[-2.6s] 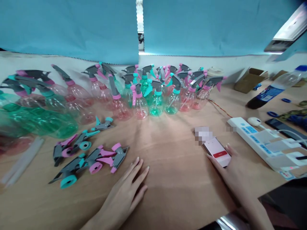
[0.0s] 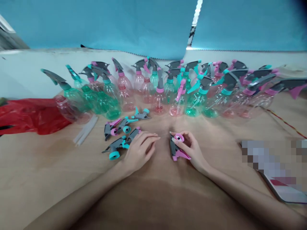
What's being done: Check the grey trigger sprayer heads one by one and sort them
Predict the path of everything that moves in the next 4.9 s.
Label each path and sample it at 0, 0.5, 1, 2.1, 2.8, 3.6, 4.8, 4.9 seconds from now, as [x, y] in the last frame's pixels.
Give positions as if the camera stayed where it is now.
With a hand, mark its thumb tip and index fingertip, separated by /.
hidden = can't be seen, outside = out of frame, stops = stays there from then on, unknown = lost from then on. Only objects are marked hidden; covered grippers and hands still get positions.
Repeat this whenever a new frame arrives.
grey sprayer head with pink collar and trigger: [176, 146] [174, 148] [171, 147] [161, 154] stops
grey sprayer head with teal collar and trigger: [141, 116] [146, 125] [154, 129] stops
left hand: [153, 143]/[158, 139] [149, 130]/[146, 122] [129, 131]/[126, 123] [164, 155]/[164, 147] [162, 157]/[166, 150] [161, 157]/[164, 149] [161, 157]/[167, 148] [161, 156]/[168, 150]
right hand: [175, 141]/[178, 138] [173, 142]/[176, 138] [170, 142]/[172, 136] [168, 160]/[165, 154] [167, 163]/[160, 157] [165, 163]/[160, 154] [165, 160]/[164, 157] [165, 161]/[164, 158]

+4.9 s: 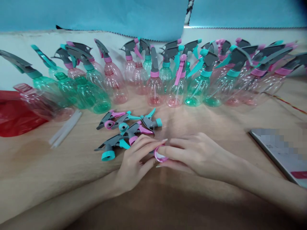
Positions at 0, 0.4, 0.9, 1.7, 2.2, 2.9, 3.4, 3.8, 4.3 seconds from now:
grey sprayer head with pink collar and trigger: [158, 153] [159, 150] [158, 150] [164, 163] [159, 159] [161, 155] stops
left hand: [159, 154]/[168, 145] [161, 154]/[166, 138] [157, 154]/[163, 137] [163, 161]/[172, 150] [163, 160]/[169, 154] [165, 160]/[168, 146] [166, 160]/[169, 148] [165, 160]/[167, 148] [164, 160]/[170, 146]
right hand: [164, 161]/[162, 156] [164, 159]/[163, 151] [163, 160]/[158, 152] [168, 166]/[167, 167] [166, 166]/[166, 166] [176, 154]/[180, 152] [173, 156]/[175, 156] [177, 157]/[169, 155] [174, 158]/[167, 158]

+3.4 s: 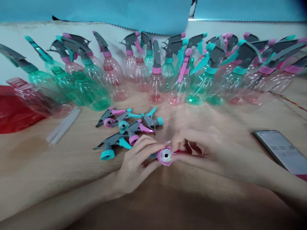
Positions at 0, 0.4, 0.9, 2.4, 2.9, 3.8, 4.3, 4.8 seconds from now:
grey sprayer head with pink collar and trigger: [163, 156] [163, 156] [163, 157] [163, 158] [163, 153] [208, 111] [210, 115] [221, 115]
left hand: [167, 161]/[170, 149] [166, 161]/[168, 149] [165, 161]/[172, 147] [166, 162]/[174, 145] [167, 160]/[170, 140] [162, 153]/[163, 141] [161, 151]/[162, 143] [162, 137]/[165, 127]
right hand: [175, 158]/[178, 158] [179, 158]/[171, 156] [176, 160]/[168, 159] [178, 160]/[169, 160] [177, 161]/[175, 151] [210, 114]/[210, 110] [209, 119]/[210, 113] [239, 117]/[226, 106]

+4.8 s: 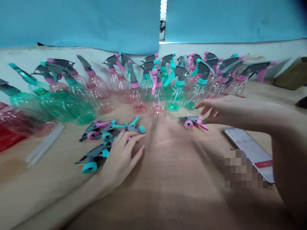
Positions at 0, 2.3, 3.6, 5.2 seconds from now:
grey sprayer head with teal collar and trigger: [135, 128] [157, 144] [154, 142] [158, 146]
left hand: [142, 145]/[144, 136] [158, 152]/[160, 143] [157, 151]/[157, 143] [162, 157]/[160, 149]
right hand: [203, 121]/[194, 112] [167, 145]/[165, 154] [162, 142]/[154, 147] unknown

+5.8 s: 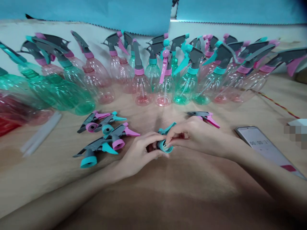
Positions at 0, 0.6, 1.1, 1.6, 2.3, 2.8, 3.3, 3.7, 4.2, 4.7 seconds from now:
grey sprayer head with teal collar and trigger: [164, 143] [161, 141] [160, 140] [161, 141] [161, 141] [161, 141] [161, 142] [160, 143] [159, 141] [156, 142]
left hand: [168, 154]/[170, 148] [162, 149]/[163, 138] [164, 150]/[163, 138] [164, 151]/[163, 140] [165, 151]/[165, 139] [164, 152]/[165, 139] [163, 151]/[166, 138] [164, 152]/[165, 141] [163, 151]/[165, 136] [162, 149]/[162, 137]
right hand: [169, 143]/[167, 147] [180, 129]/[183, 135] [170, 144]/[170, 144] [169, 135]/[166, 140] [164, 141]/[170, 133] [170, 144]/[165, 134] [174, 146]/[163, 131] [172, 148]/[160, 129] [167, 148]/[166, 135] [171, 145]/[169, 135]

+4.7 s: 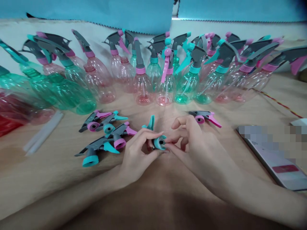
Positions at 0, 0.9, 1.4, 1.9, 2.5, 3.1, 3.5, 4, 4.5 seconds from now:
grey sprayer head with teal collar and trigger: [158, 141] [161, 140] [165, 148] [164, 146] [167, 145] [166, 146] [165, 143] [162, 144] [192, 136]
left hand: [164, 148]/[164, 136] [164, 149]/[166, 138] [164, 152]/[165, 157] [166, 152]/[166, 142] [167, 152]/[171, 135] [165, 151]/[169, 141] [161, 148]/[166, 138] [168, 154]/[167, 138] [181, 170]/[179, 143]
right hand: [173, 144]/[172, 134] [171, 143]/[171, 152] [174, 145]/[172, 151] [173, 145]/[170, 150] [177, 141]/[175, 134] [167, 153]/[159, 129] [166, 148]/[158, 136] [177, 150]/[173, 134] [195, 149]/[190, 137]

